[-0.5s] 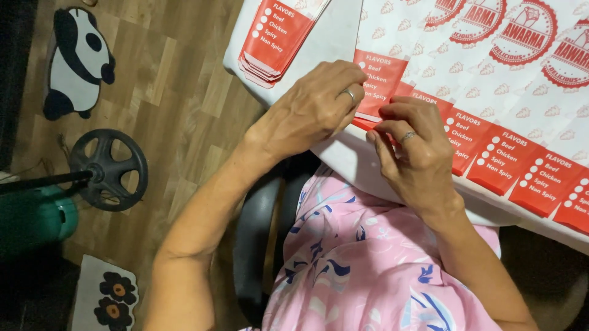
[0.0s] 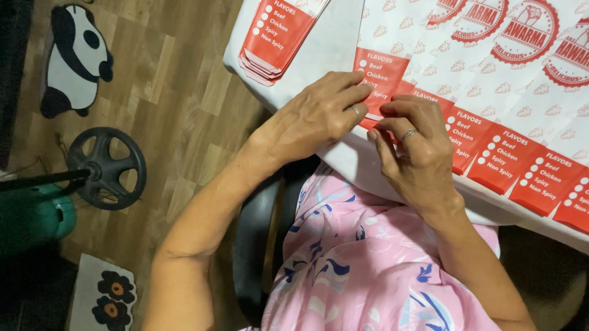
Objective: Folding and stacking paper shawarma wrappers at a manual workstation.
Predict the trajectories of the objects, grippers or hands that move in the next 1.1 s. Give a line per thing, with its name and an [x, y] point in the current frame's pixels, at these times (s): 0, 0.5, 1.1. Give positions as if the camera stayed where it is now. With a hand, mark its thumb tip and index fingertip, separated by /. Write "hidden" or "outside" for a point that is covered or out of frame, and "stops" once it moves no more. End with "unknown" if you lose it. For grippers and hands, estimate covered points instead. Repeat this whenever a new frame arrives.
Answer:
red and white paper shawarma wrapper: [385, 52] [364, 46] [351, 53]
left hand: [359, 99]/[347, 114] [328, 96]/[329, 100] [309, 103]/[314, 103]
right hand: [375, 123]/[381, 125] [376, 123]/[383, 126] [332, 113]/[335, 110]

